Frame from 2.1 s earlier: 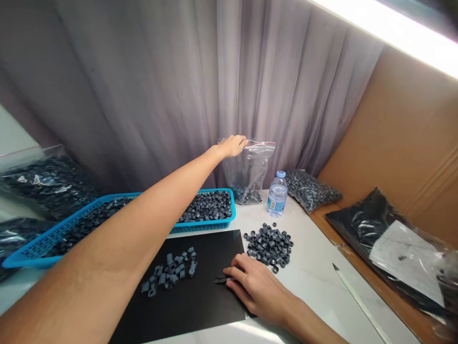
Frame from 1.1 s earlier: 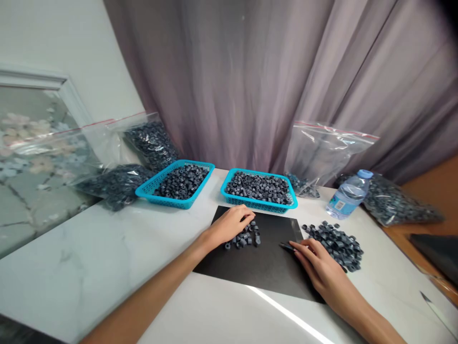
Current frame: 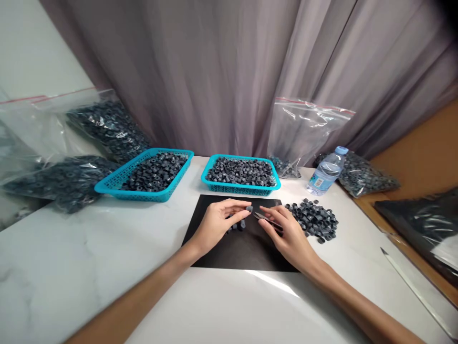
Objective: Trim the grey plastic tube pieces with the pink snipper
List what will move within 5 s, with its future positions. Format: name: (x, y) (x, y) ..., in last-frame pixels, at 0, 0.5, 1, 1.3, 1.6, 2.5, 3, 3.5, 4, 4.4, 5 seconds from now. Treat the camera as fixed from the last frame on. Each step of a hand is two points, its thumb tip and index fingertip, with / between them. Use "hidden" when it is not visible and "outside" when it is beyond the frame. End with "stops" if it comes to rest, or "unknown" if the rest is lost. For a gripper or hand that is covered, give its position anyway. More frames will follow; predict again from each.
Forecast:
pink snipper: (268, 221) (277, 229) (281, 224) (280, 223) (278, 223) (274, 224) stops
grey plastic tube piece: (250, 208) (258, 220) (259, 214) (259, 217) (259, 219) (258, 220) (258, 219) (256, 214) (257, 215) (258, 218) (259, 219)
left hand: (251, 214)/(253, 206) (257, 221)/(261, 216) (255, 217)/(254, 213) (258, 222)/(255, 219) (257, 223)/(261, 216) (257, 226)/(260, 219) (257, 224)/(262, 216) (258, 218)/(257, 209) (254, 209)/(260, 213) (257, 212)/(259, 219) (259, 215)/(257, 221)
right hand: (263, 222)/(260, 210) (264, 225)/(261, 221) (268, 219)/(267, 217) (266, 224)/(267, 217) (266, 225)/(266, 218) (265, 226)/(261, 219) (265, 225)/(268, 220) (266, 224)/(263, 215) (267, 223)/(264, 219) (265, 225)/(262, 221) (265, 225)/(264, 224)

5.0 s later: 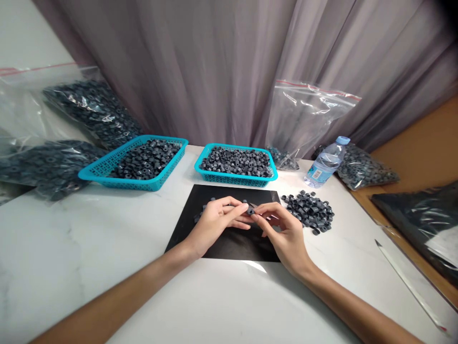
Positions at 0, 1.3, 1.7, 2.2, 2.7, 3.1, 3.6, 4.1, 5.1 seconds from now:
left hand: (251, 206)/(249, 212) (250, 211)/(252, 207) (251, 213)/(250, 208) (251, 211)/(248, 209) (250, 207)/(250, 207) (250, 207)/(249, 208) (252, 210)/(252, 205) (253, 216)/(255, 210) (252, 217)/(254, 214)

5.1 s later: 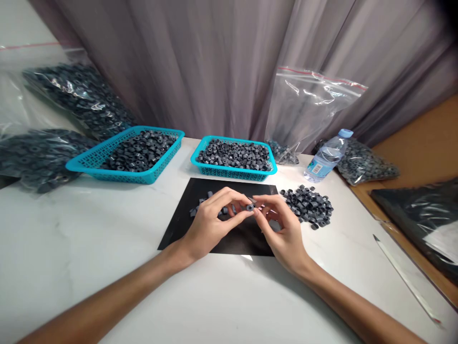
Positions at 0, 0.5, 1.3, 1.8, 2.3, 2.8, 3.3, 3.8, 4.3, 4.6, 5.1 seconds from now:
pink snipper: (264, 208) (261, 206) (262, 206) (259, 207) (257, 207) (257, 207) (257, 207) (257, 207) (264, 209) (281, 201) (274, 216)
grey plastic tube piece: (250, 207) (248, 207) (252, 203) (249, 204) (242, 212) (237, 207) (237, 208) (242, 206) (250, 208) (251, 209) (252, 211)
left hand: (249, 212)/(250, 208) (247, 210)/(243, 210) (249, 211)/(246, 205) (245, 205)/(247, 201) (244, 214)/(249, 211) (240, 210)/(243, 207) (240, 210)/(242, 207) (245, 210)/(244, 206) (255, 216)/(254, 204) (257, 216)/(255, 206) (258, 218)/(254, 208)
right hand: (257, 212)/(254, 202) (259, 210)/(256, 200) (256, 212)/(254, 199) (258, 206)/(250, 203) (304, 109)/(303, 114) (315, 75)/(319, 81) (306, 87)/(313, 95) (274, 161)/(274, 158) (266, 208)/(266, 212) (287, 207)/(277, 208) (278, 223)/(269, 209)

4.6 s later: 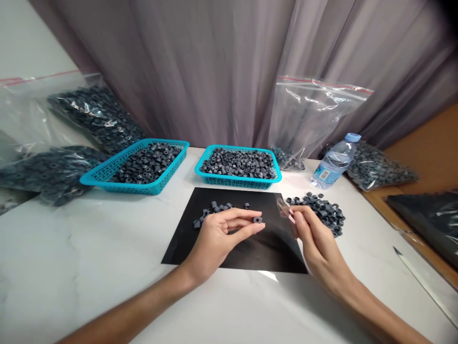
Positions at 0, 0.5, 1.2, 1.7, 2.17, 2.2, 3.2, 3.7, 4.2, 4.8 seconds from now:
pink snipper: (288, 212) (280, 229) (279, 231) stops
grey plastic tube piece: (257, 220) (258, 222) (262, 228) stops
left hand: (263, 228)/(261, 217) (264, 230)/(260, 220) (269, 239)/(262, 227) (269, 237)/(264, 226) (270, 238)/(266, 227) stops
right hand: (295, 218)/(285, 219) (286, 236)/(276, 220) (286, 238)/(279, 215) stops

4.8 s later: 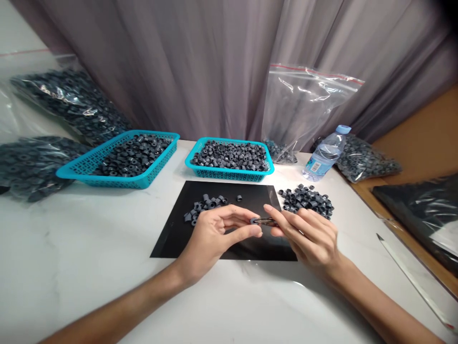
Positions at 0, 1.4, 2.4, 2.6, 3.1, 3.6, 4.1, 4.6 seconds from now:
pink snipper: (270, 223) (268, 223) (309, 192) (311, 196) (318, 198) (315, 199) (313, 193) (298, 202)
grey plastic tube piece: (239, 198) (239, 198) hidden hidden (251, 217) (254, 223) (257, 217) (252, 218)
left hand: (261, 231)/(258, 221) (259, 236)/(255, 231) (240, 210)/(242, 207) (240, 210)/(242, 211) (250, 222)/(250, 211) (254, 228)/(255, 221) (255, 218)/(260, 215) (250, 212)/(259, 213)
right hand: (276, 226)/(271, 206) (253, 228)/(259, 235) (303, 193)/(306, 198) (296, 197)/(301, 204) (308, 203)/(323, 208) (305, 202)/(319, 209) (302, 196)/(309, 202) (292, 203)/(293, 205)

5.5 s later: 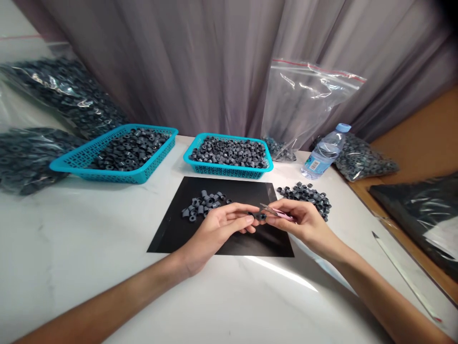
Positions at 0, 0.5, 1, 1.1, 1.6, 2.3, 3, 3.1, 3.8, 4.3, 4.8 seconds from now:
left hand: (254, 219)/(260, 211) (257, 218)/(259, 219) (263, 228)/(258, 223) (262, 229)/(257, 222) (256, 223)/(255, 224) (256, 221)/(257, 224) (252, 224)/(255, 218) (251, 223)/(256, 218) (252, 223)/(257, 220) (254, 220)/(255, 224) (255, 219)/(255, 227)
right hand: (269, 220)/(264, 217) (266, 222)/(265, 220) (267, 223)/(268, 223) (266, 223)/(268, 224) (263, 224)/(266, 225) (262, 225)/(262, 219) (261, 220)/(264, 225) (261, 221)/(262, 224) (260, 223)/(263, 224) (259, 224)/(265, 228) (260, 223)/(260, 221)

